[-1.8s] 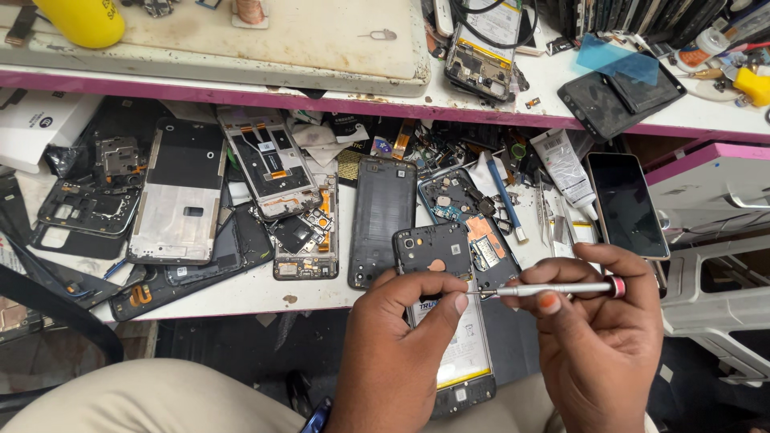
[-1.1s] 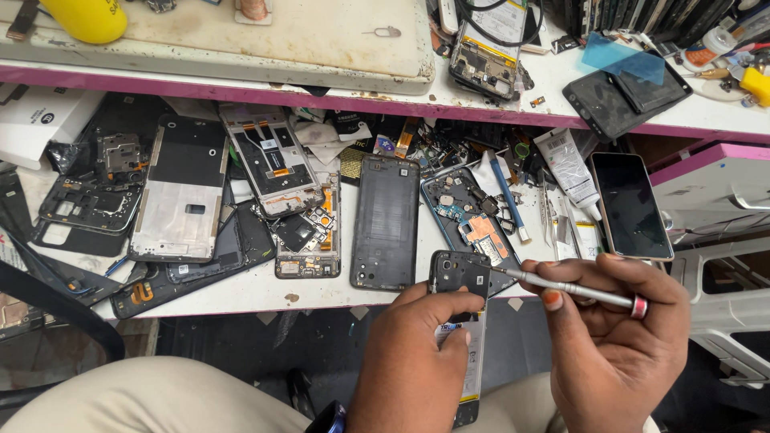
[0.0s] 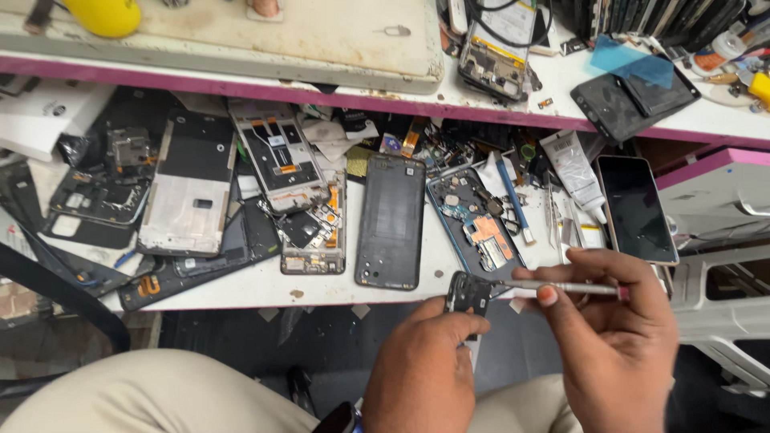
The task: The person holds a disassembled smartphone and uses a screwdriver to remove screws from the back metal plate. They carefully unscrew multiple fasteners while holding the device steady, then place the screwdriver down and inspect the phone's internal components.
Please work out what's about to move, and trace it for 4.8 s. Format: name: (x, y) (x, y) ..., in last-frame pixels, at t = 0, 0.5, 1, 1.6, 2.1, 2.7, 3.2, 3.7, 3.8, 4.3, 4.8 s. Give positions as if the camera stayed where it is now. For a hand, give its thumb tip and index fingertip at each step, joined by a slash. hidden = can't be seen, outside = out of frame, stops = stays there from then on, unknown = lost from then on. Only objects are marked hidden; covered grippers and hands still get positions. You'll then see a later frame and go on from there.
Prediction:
opened smartphone with black plate and white battery: (463, 349) (463, 347) (462, 349) (552, 385) (543, 376) (418, 286) (438, 307) (432, 301) (434, 302) stops
silver precision screwdriver with red cap: (565, 287) (559, 286) (559, 292) (479, 267) (454, 272) (555, 269) (533, 289) (532, 288) (529, 291) (537, 290) (530, 289)
left hand: (463, 356)/(486, 324) (461, 357)/(483, 324) (461, 358)/(483, 324) (554, 394)/(564, 364) (552, 379)/(560, 355) (429, 274)/(427, 251) (453, 288)/(451, 267) (447, 287)/(445, 270) (450, 288)/(449, 274) (451, 288)/(450, 272) (455, 295)/(454, 278)
right hand: (546, 286)/(574, 260) (538, 280)/(565, 263) (531, 284)/(560, 270) (488, 266)/(500, 255) (453, 273)/(469, 260) (560, 269)/(580, 253) (551, 293)/(570, 266) (545, 291)/(562, 265) (544, 291)/(560, 264) (561, 286)/(575, 262) (553, 280)/(561, 261)

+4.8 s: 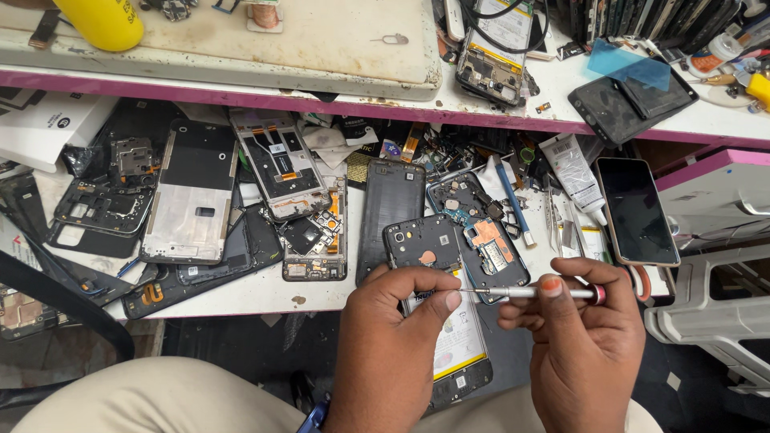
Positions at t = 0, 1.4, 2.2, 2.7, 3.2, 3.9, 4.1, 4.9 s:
opened smartphone with black plate and white battery: (439, 310) (455, 325) stops
silver precision screwdriver with red cap: (532, 292) (552, 285) (554, 287) (552, 288) (550, 287) (549, 287) stops
left hand: (457, 299)/(455, 282) (477, 311)/(477, 296) (478, 315)/(466, 302) (479, 311)/(467, 302) (474, 316)/(464, 302) (466, 316)/(464, 303) (463, 315)/(463, 299) (462, 319)/(462, 289)
right hand: (555, 282)/(562, 264) (541, 291)/(599, 235) (545, 291)/(602, 241) (542, 292)/(600, 240) (541, 291)/(598, 240) stops

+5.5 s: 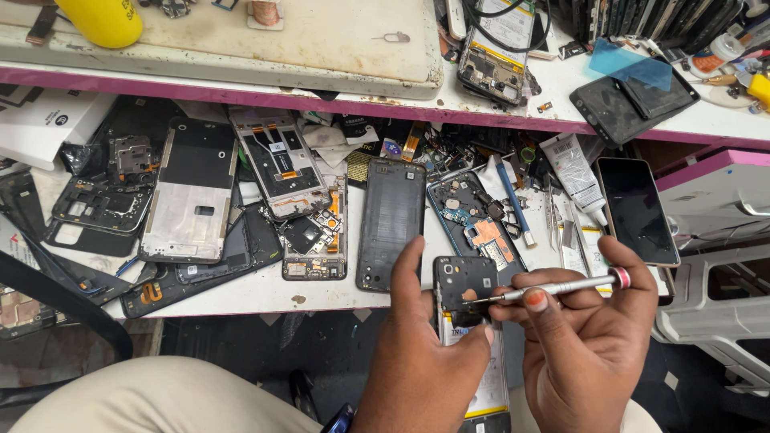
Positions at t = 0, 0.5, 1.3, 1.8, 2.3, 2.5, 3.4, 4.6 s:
silver precision screwdriver with red cap: (553, 290) (560, 302) (589, 304) (597, 297) (567, 312) (552, 312) (537, 303) (520, 300)
left hand: (481, 332)/(414, 242) (469, 327)/(446, 269) (463, 317)/(448, 268) (465, 314)/(451, 272) (466, 322)/(452, 270) (467, 324)/(452, 270) (467, 338)/(444, 280) (459, 338)/(439, 280)
right hand: (542, 290)/(606, 243) (537, 297)/(633, 260) (560, 293)/(667, 282) (571, 291)/(678, 283) (539, 306)/(643, 280) (523, 311)/(620, 281) (516, 303)/(558, 277) (510, 302)/(540, 274)

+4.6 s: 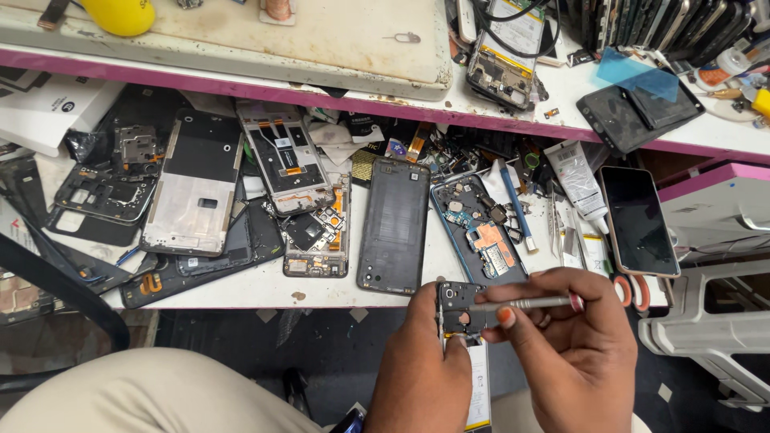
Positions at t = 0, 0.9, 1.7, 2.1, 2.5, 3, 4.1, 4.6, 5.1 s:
opened smartphone with black plate and white battery: (466, 363) (464, 349) (470, 345) (477, 332) (487, 332) (520, 365) (531, 380) (440, 321) (464, 343)
silver precision screwdriver with red cap: (520, 304) (606, 305) (536, 335) (537, 338) (545, 341) (581, 307) (464, 275) (555, 274) (580, 308)
left hand: (457, 341)/(439, 282) (462, 306)/(448, 273) (472, 320)/(474, 306) (473, 330)/(470, 319) (482, 337)/(479, 318) (512, 362)/(517, 311) (522, 383)/(530, 299) (438, 291)/(432, 265) (464, 329)/(462, 306)
right hand: (510, 307)/(540, 280) (613, 287)/(657, 262) (511, 323)/(508, 317) (520, 329)/(512, 318) (537, 332)/(524, 327) (602, 284)/(570, 252) (480, 272)/(499, 231) (548, 278)/(624, 242) (565, 302)/(676, 289)

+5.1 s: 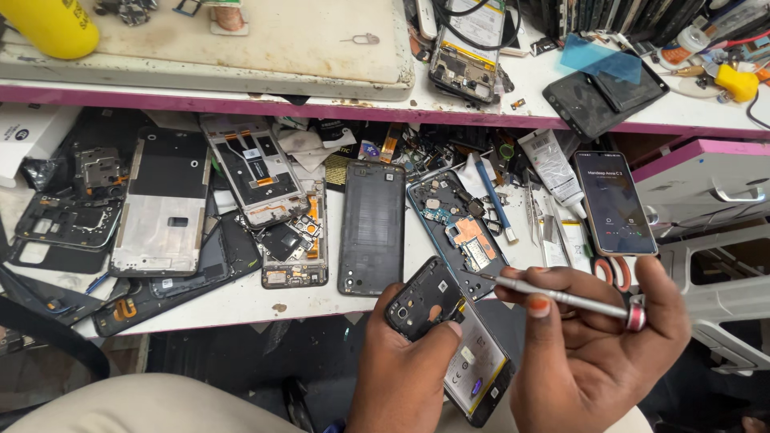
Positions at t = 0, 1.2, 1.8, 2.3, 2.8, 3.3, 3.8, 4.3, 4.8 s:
opened smartphone with black plate and white battery: (452, 339) (456, 345) (457, 357) (467, 363) (461, 364) (457, 363) (452, 357) (439, 347) (410, 298)
silver precision screwdriver with red cap: (559, 296) (541, 294) (553, 292) (540, 289) (533, 285) (635, 277) (643, 298) (651, 305) (650, 312)
intact smartphone with glossy screen: (615, 202) (615, 202) (615, 202) (615, 202) (615, 202) (615, 202) (614, 206) (638, 211) hidden
left hand: (451, 325)/(448, 302) (458, 335)/(466, 313) (455, 348)/(460, 325) (468, 358)/(475, 327) (458, 357)/(466, 316) (453, 352)/(438, 296) (451, 347)/(434, 290) (434, 337)/(420, 289) (411, 299)/(403, 268)
right hand: (545, 291)/(650, 270) (528, 294)/(608, 269) (537, 286)/(574, 276) (526, 288)/(564, 270) (531, 285)/(579, 246) (641, 272)/(674, 243) (653, 249)/(670, 250) (658, 258)/(673, 251) (574, 305)/(580, 283)

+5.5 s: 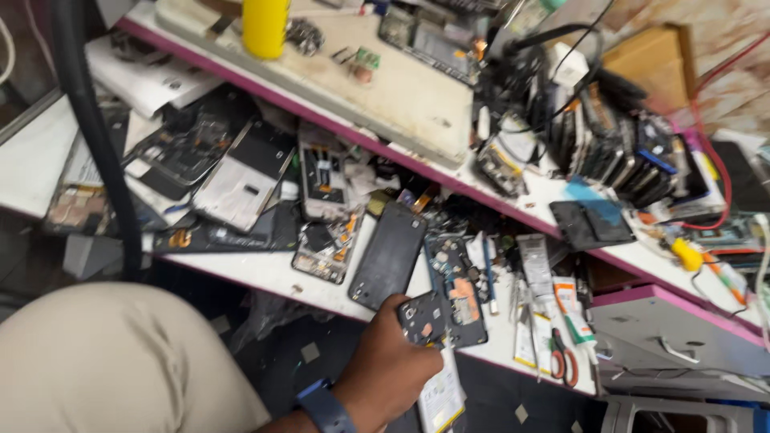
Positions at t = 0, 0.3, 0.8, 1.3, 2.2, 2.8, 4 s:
opened smartphone with black plate and white battery: (432, 361) (429, 352) (404, 286) (316, 174) (317, 183) (348, 208) (411, 287)
silver precision screwdriver with red cap: (582, 404) (579, 402) (520, 329) (438, 309) (419, 309) (494, 322) (514, 333)
left hand: (428, 354)/(424, 316) (429, 337)/(435, 314) (395, 249)/(407, 241) (292, 150)/(323, 141) (305, 160)/(314, 148) (363, 228)/(335, 152) (439, 307)/(439, 308)
right hand: (530, 406)/(538, 365) (578, 402)/(588, 349) (527, 336)/(549, 307) (444, 314)/(462, 308) (424, 313)/(438, 305) (506, 327)/(532, 316) (524, 334)/(553, 334)

